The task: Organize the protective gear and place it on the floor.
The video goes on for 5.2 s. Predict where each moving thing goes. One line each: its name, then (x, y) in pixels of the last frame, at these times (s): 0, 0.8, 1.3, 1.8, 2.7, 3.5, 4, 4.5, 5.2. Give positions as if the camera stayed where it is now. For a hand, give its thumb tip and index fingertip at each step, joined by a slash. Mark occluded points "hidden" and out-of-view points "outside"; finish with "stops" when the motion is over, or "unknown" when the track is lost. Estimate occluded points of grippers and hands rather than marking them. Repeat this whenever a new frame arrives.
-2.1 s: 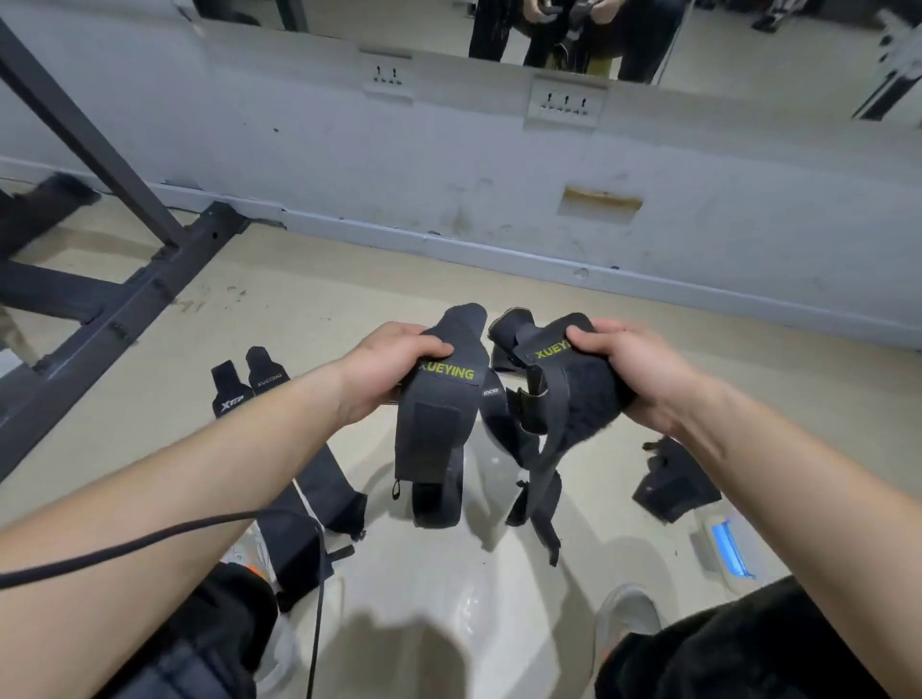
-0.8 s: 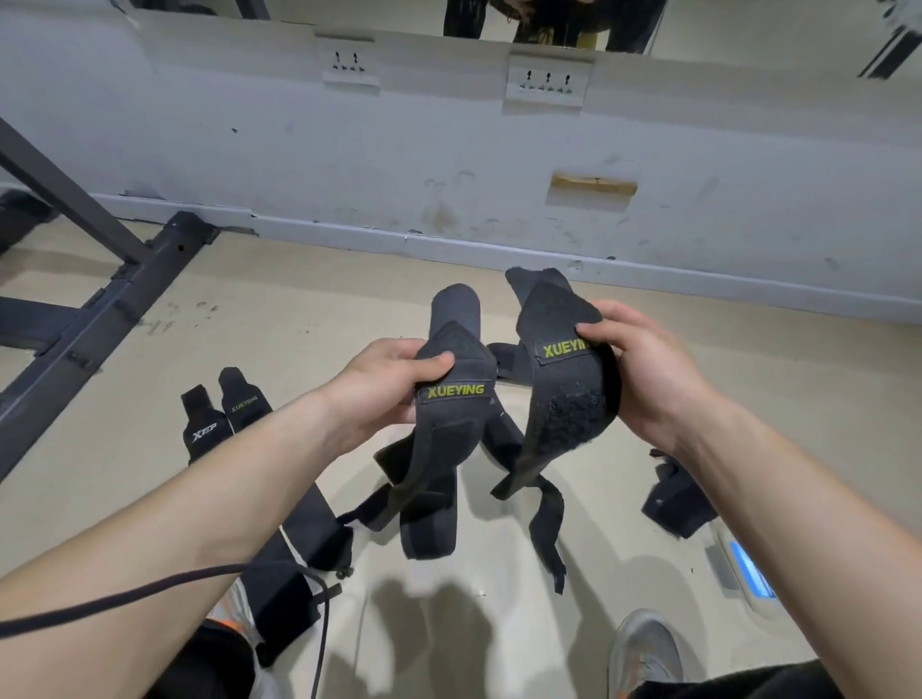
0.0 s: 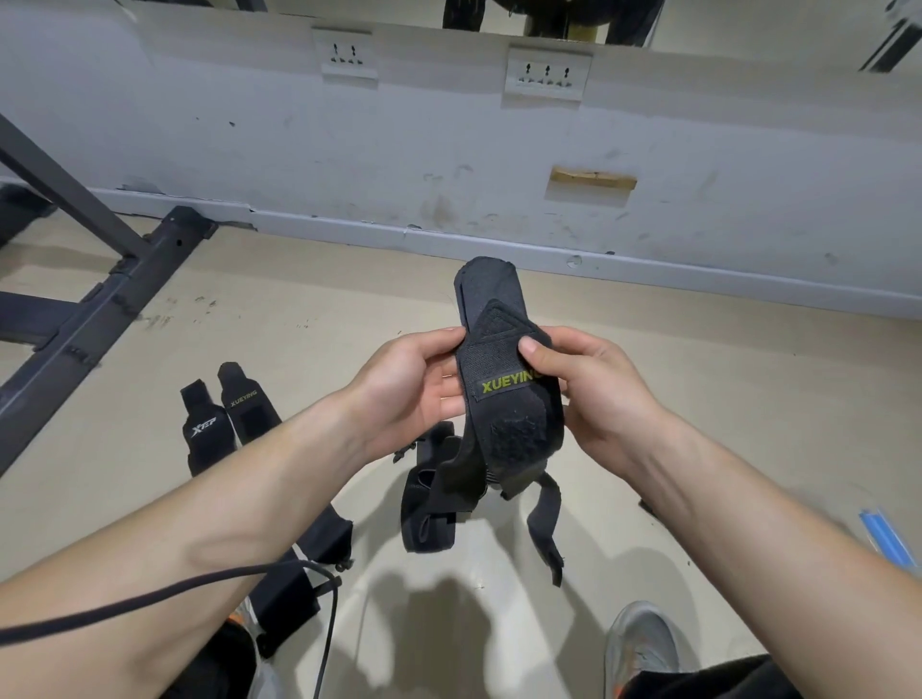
black XUEYING wrist wrap: (514, 425) (510, 445) (462, 406) (341, 419) (310, 425) (326, 437) (319, 427) stops
black BOKEERSI wrist wrap: (426, 512) (426, 512) (426, 512) (426, 512) (426, 512) (426, 512) (423, 492) (429, 496) (423, 510)
black white-edged wrap with striped end: hidden hidden hidden (483, 508) (483, 508) (483, 508) (479, 524) (478, 510) (466, 493)
left hand: (466, 337)/(500, 341) (493, 349)/(509, 355) (405, 294)/(438, 307) (230, 277)/(246, 301) (249, 364)/(243, 360) (333, 458)/(312, 425) (413, 488)/(409, 491) (425, 501)/(433, 487) (416, 526)/(421, 504)
right hand: (518, 347)/(510, 339) (507, 359)/(511, 363) (469, 372)/(447, 394) (384, 470)/(375, 516) (347, 491)/(353, 479) (376, 494)/(379, 481) (461, 479)/(455, 472) (457, 506)/(452, 495) (463, 510)/(490, 489)

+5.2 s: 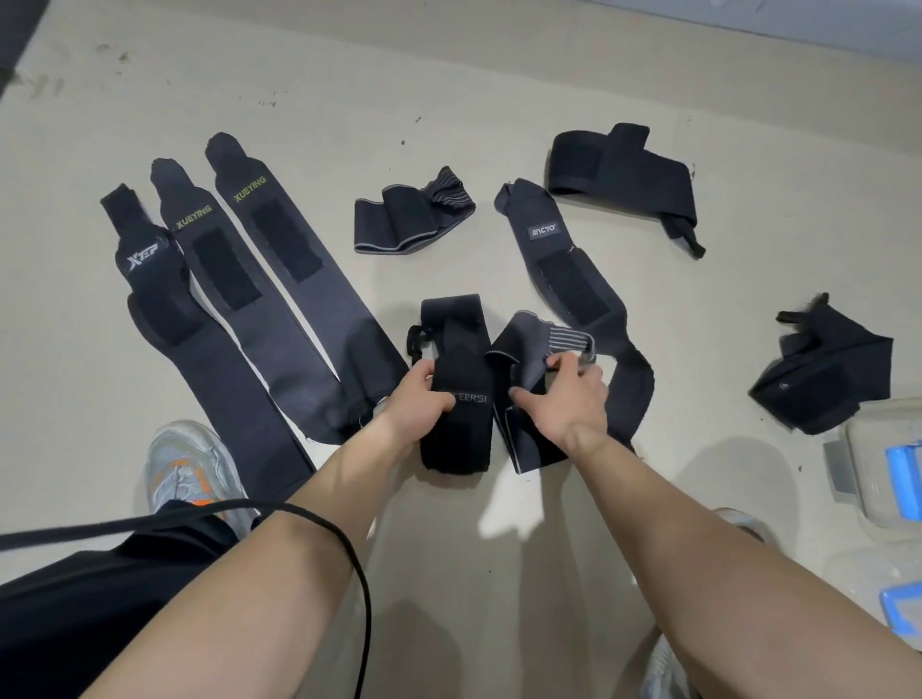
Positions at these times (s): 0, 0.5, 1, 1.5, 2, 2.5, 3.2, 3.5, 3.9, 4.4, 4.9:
black BOKEERSI wrist wrap: (458, 396) (453, 388) (449, 379) (461, 382) (535, 387) (587, 374) (567, 394) (557, 403) (537, 369) (516, 338) (517, 370)
black INCYO wrist wrap: (824, 369) (824, 369) (824, 369) (824, 369) (824, 369) (851, 354) (720, 317) (711, 344) (674, 316) (710, 367) (710, 367)
black wrist wrap with gray stripes: (622, 176) (622, 176) (622, 176) (622, 176) (622, 176) (622, 176) (622, 176) (622, 176) (622, 176) (620, 171) (638, 235)
black white-edged wrap with striped end: (526, 382) (557, 426) stops
left hand: (447, 411)/(453, 381) (424, 392)/(471, 358) (425, 317)/(465, 250) (428, 316)/(440, 255) (533, 306)/(555, 252) (625, 338)/(652, 311) (585, 321)/(603, 301) (570, 324)/(586, 306) (540, 268)/(552, 247) (510, 247)/(525, 223) (504, 277)/(509, 237)
right hand: (511, 392)/(549, 365) (491, 376)/(475, 337) (500, 458)/(486, 432) (488, 523)/(481, 507) (554, 488)/(554, 472) (773, 378)/(798, 368) (758, 356)/(726, 330) (759, 383)/(721, 365) (706, 309)/(720, 299) (602, 211)/(602, 191) (682, 212)/(684, 197)

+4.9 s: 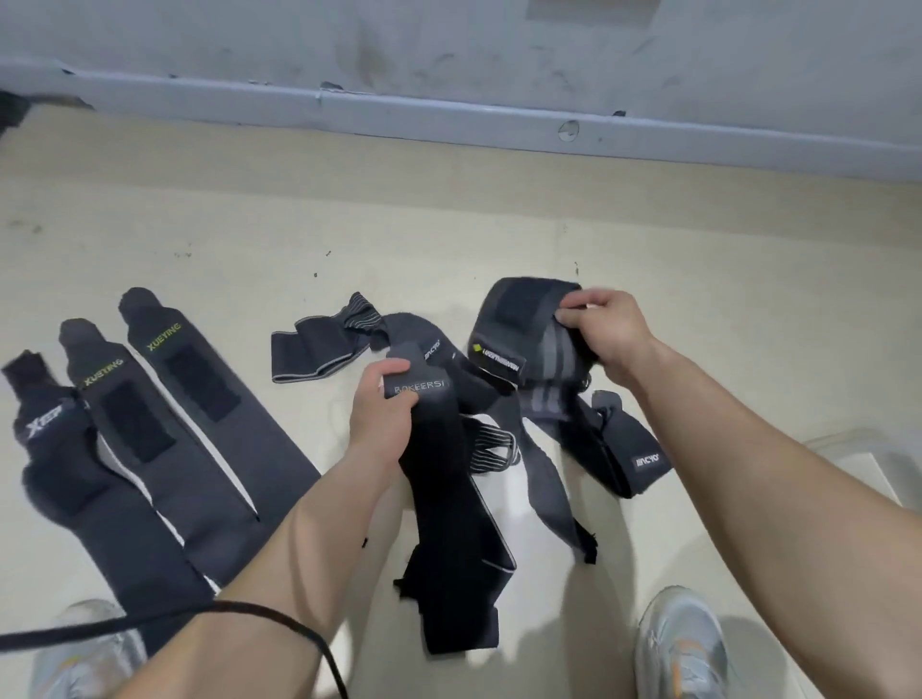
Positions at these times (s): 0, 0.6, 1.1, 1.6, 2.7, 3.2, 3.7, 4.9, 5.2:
black BOKEERSI wrist wrap: (441, 483) (447, 489) (449, 494) (461, 532) (359, 521) (370, 534) (391, 571) (232, 456) (332, 499)
black wrist wrap with gray stripes: (530, 339) (560, 385) (539, 406) (509, 313) hidden hidden hidden hidden hidden
black white-edged wrap with striped end: (493, 533) (493, 533) (493, 533) (493, 533) (502, 460) (512, 468) (514, 493) (430, 666) (380, 606)
left hand: (409, 399)/(408, 362) (426, 399)/(409, 370) (457, 385)/(463, 379) (485, 349)/(516, 343) (227, 177)/(302, 180) (219, 188)/(247, 175) (260, 113)/(359, 190) outside (177, 355)/(129, 303)
right hand: (558, 319)/(556, 308) (578, 363)/(566, 309) (551, 342)/(541, 347) (473, 453)/(493, 424) (402, 218)/(343, 324) (357, 342)/(288, 245) (370, 325)/(341, 273) (406, 618)/(407, 604) (380, 569)/(361, 555)

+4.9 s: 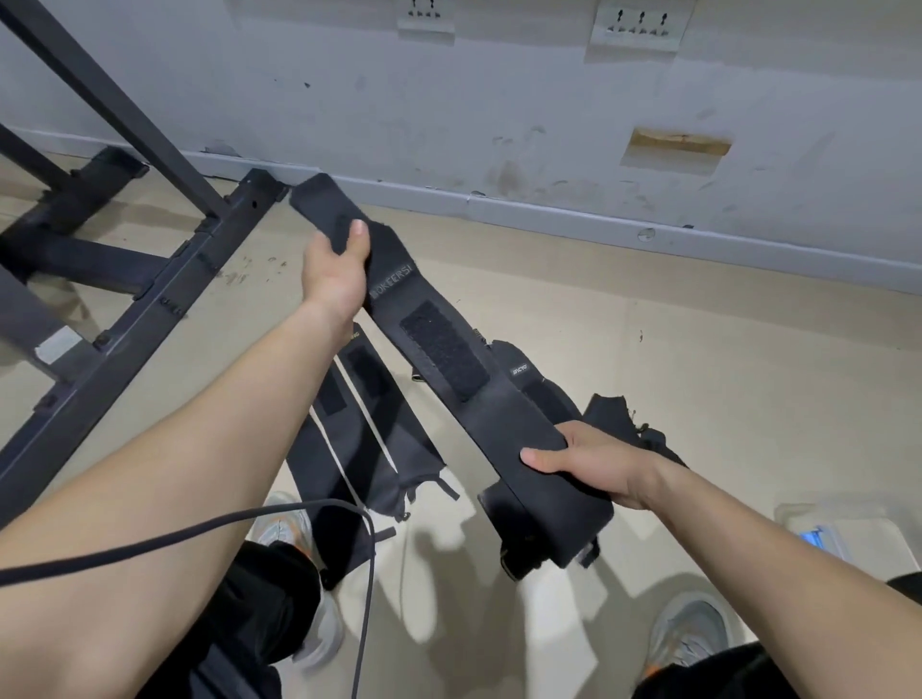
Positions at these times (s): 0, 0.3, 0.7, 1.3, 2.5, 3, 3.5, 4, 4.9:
black BOKEERSI wrist wrap: (461, 368) (484, 406) (467, 374) (475, 349) (492, 268) (412, 237) (479, 311) (425, 375) (406, 353)
black wrist wrap with gray stripes: hidden hidden hidden hidden (476, 300) (399, 267) (451, 358) hidden hidden
black white-edged wrap with striped end: (511, 530) (489, 489) (484, 466) (506, 471) (474, 410) (538, 479) (557, 502) stops
left hand: (356, 214)/(346, 236) (445, 325)/(422, 303) (406, 283)/(403, 291) (473, 320)/(469, 317) (467, 260)/(494, 279) (393, 228)/(398, 230) (463, 288)/(480, 301) (384, 266)/(377, 271) (399, 354)/(396, 340)
right hand: (520, 455)/(515, 462) (514, 425)/(504, 423) (505, 402)/(497, 390) (521, 401)/(501, 351) (488, 375)/(524, 358) (599, 393)/(605, 404) (523, 352)/(492, 339) (480, 457)/(481, 459) (441, 419)/(445, 424)

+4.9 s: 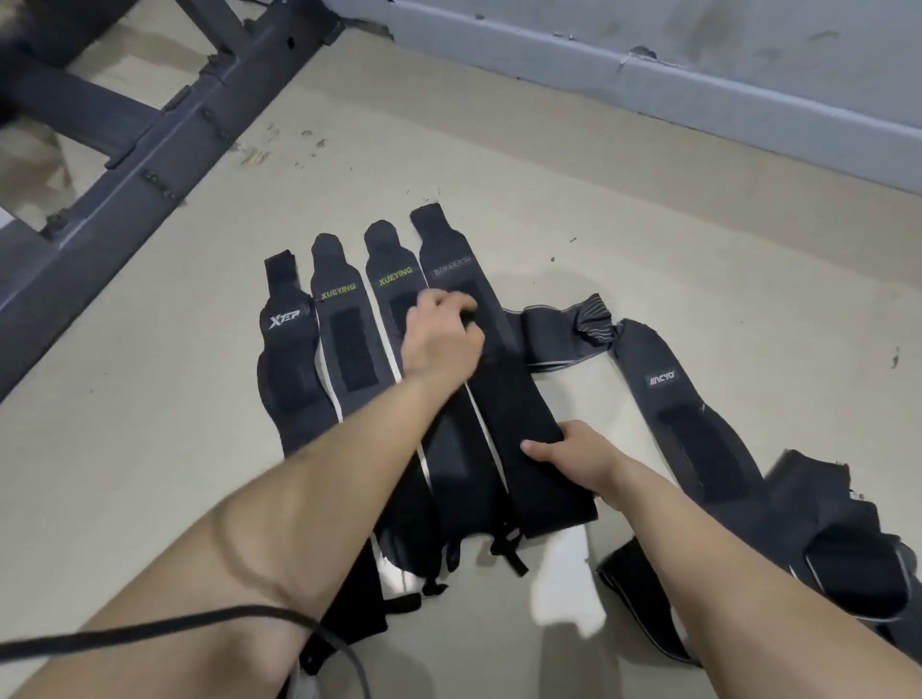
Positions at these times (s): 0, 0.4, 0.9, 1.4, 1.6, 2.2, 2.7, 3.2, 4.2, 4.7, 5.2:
black BOKEERSI wrist wrap: (497, 375) (508, 377) (513, 384) stops
black white-edged wrap with striped end: (562, 333) (562, 333) (567, 343) (663, 410) (721, 460) outside hidden outside (907, 630) (732, 534) outside
black white-edged wrap with striped end: (648, 598) (648, 598) (648, 598) (648, 598) (648, 598) (648, 598) (648, 598) (648, 598) (758, 616) (708, 612) outside
left hand: (469, 323)/(467, 297) (521, 429)/(497, 363) (520, 430)/(497, 361) (622, 464)/(593, 364) (732, 457)/(721, 408) outside unknown
right hand: (521, 446)/(525, 449) (563, 461)/(575, 457) (589, 367)/(571, 340) (674, 419)/(680, 390) (732, 418)/(723, 408) outside unknown

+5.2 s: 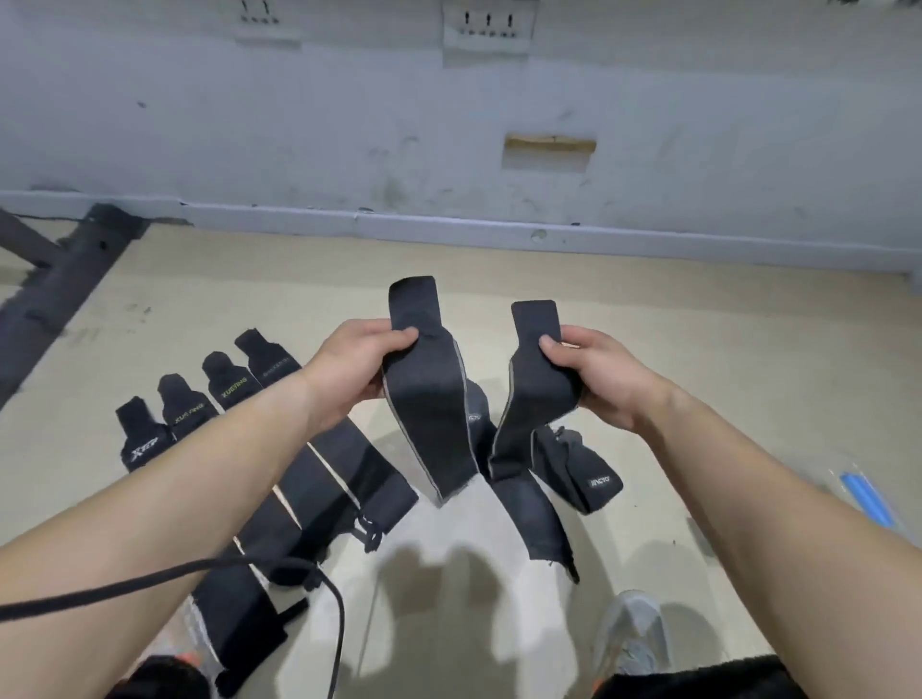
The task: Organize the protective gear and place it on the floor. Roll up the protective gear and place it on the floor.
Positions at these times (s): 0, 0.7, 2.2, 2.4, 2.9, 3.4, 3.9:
black white-edged wrap with striped end: (428, 392) (392, 446) hidden hidden hidden hidden hidden
black white-edged wrap with striped end: (530, 392) (430, 433) (335, 429) (346, 454) (334, 388) (348, 391) (351, 386)
left hand: (415, 332)/(430, 348) (374, 331)/(407, 338) (226, 318)/(219, 343) (229, 349)/(203, 364) (256, 314)/(245, 317) (382, 439)/(375, 416) (391, 441)/(383, 425)
right hand: (538, 344)/(524, 347) (425, 336)/(434, 332) (391, 492)/(446, 491) (403, 515)/(448, 496) (400, 440)/(398, 434) (408, 432)/(413, 436) (433, 435)/(430, 420)

